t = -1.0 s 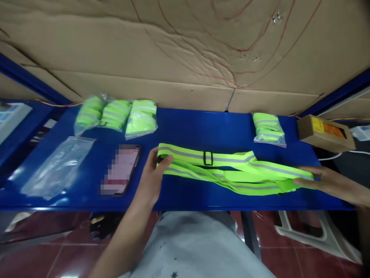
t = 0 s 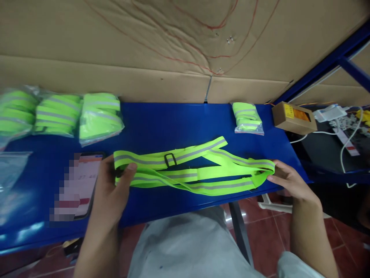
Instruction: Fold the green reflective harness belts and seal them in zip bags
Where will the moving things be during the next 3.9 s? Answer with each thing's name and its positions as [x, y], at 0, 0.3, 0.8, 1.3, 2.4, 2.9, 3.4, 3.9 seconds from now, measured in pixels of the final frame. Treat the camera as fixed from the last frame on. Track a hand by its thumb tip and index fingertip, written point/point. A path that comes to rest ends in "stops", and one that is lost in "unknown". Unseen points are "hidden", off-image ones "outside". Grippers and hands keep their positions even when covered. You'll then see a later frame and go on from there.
green reflective harness belt: [199, 168] [202, 167] [199, 167] [194, 163] [189, 162] [193, 163] [192, 160] [197, 157]
left hand: [133, 163]/[126, 155] [139, 165]/[127, 158] [139, 167]/[124, 155] [133, 165]/[120, 153] [119, 167]/[113, 152] [125, 164]/[118, 149] [139, 161]/[132, 153] [138, 159]/[133, 148]
right hand: [266, 177]/[264, 167] [263, 164]/[270, 149] [206, 153]/[203, 136] [197, 155]/[191, 137] [236, 175]/[229, 167] [260, 166]/[254, 162] [243, 149]/[244, 143] [181, 167]/[170, 150]

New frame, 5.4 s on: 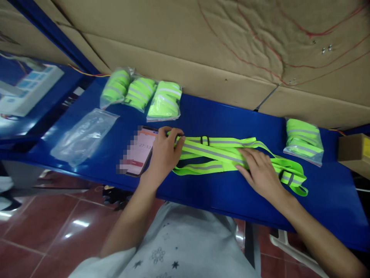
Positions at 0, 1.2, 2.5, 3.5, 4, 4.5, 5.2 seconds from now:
green reflective harness belt: [234, 157] [233, 153] [238, 152] [244, 153] [237, 158] [235, 156] [237, 162]
left hand: [183, 138]/[183, 133] [188, 139]/[187, 140] [188, 146]/[192, 132] [196, 146]/[197, 145] [195, 148]/[195, 147] stops
right hand: [236, 168]/[237, 154] [244, 145]/[240, 141] [242, 158]/[240, 145] [223, 162]/[222, 145] [273, 176]/[280, 154] [303, 176]/[303, 166] [275, 181]/[281, 155]

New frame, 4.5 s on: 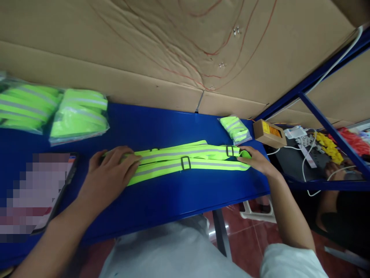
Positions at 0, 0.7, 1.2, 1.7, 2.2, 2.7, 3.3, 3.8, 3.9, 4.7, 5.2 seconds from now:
green reflective harness belt: [185, 158] [185, 163] [190, 165] [190, 159] [195, 159] [206, 166] [209, 166] [201, 164] [202, 165] [180, 166] [176, 166]
left hand: [136, 163]/[138, 161] [136, 164]/[139, 162] [140, 167]/[144, 165] [131, 165]/[143, 159] [123, 167]/[104, 153] [135, 158]/[135, 147] [151, 164]/[141, 148] [152, 164]/[155, 147] [167, 167]/[165, 151] [162, 166]/[169, 151] [162, 168]/[149, 147]
right hand: [238, 158]/[238, 150] [218, 169]/[217, 146] [220, 163]/[208, 150] [156, 188]/[143, 167] [153, 176]/[143, 162] [162, 182]/[153, 166] [165, 174]/[159, 159] [167, 180]/[162, 164] [168, 179]/[163, 165] [169, 185]/[164, 170] [170, 188]/[164, 174]

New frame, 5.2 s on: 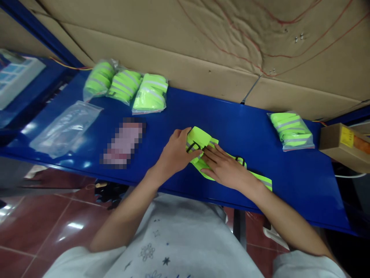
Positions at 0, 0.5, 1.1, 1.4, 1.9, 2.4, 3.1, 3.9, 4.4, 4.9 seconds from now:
green reflective harness belt: [211, 153] [200, 142] [208, 150] [211, 151] [208, 152] [209, 158] [209, 159] [218, 157] [218, 151] [225, 160]
left hand: [198, 151]/[191, 129] [200, 149]/[207, 136] [200, 148]/[198, 130] [207, 155]/[205, 128] [207, 160]/[205, 130] [204, 159]/[203, 135] [203, 169]/[207, 145] [220, 169]/[217, 150] [225, 163]/[220, 128] [230, 176]/[226, 152]
right hand: [202, 170]/[199, 157] [209, 164]/[200, 156] [217, 161]/[211, 157] [217, 149]/[213, 130] [219, 131]/[214, 128] [210, 138]/[205, 138] [217, 172]/[213, 165] [217, 156]/[215, 134] [218, 154]/[213, 135] [228, 164]/[221, 163]

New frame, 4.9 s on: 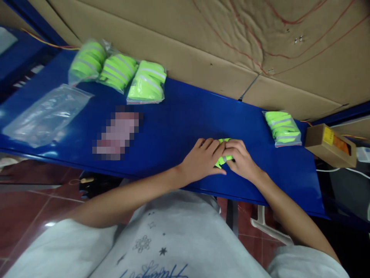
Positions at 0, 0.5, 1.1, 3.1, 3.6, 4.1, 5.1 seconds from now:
green reflective harness belt: [223, 153] [219, 152] [229, 156] [232, 145] [237, 142] [238, 143] [229, 148]
clear plastic zip bag: [48, 114] [48, 114] [48, 114] hidden [200, 138] [208, 141] [202, 149]
left hand: [227, 169]/[224, 145] [220, 167]/[219, 139] [224, 171]/[230, 154] unknown
right hand: [225, 157]/[219, 155] [227, 158]/[227, 155] [226, 163]/[225, 141] [231, 144]/[235, 134] [237, 141]/[242, 131] [231, 147]/[243, 132] [228, 143]/[231, 138]

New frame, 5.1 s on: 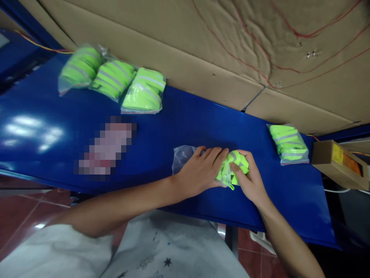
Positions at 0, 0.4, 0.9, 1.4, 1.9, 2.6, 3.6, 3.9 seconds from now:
green reflective harness belt: [231, 167] [231, 170] [227, 167] [220, 165] [204, 164] [183, 171] [187, 177] [185, 179]
clear plastic zip bag: [201, 166] [200, 167] [199, 162] [194, 160] [197, 163] [185, 172] [190, 173] [187, 175]
left hand: [225, 184]/[227, 151] [225, 185]/[228, 154] [222, 177]/[229, 150] [216, 177]/[229, 150] [219, 173]/[233, 152] [215, 175]/[225, 160] [207, 160]/[207, 145] [206, 158]/[203, 151]
right hand: [230, 162]/[234, 154] [231, 164]/[236, 162] [231, 170]/[233, 155] [225, 171]/[234, 162] [218, 166]/[230, 167] [213, 187]/[211, 176] [220, 178]/[221, 158] [220, 172]/[221, 170]

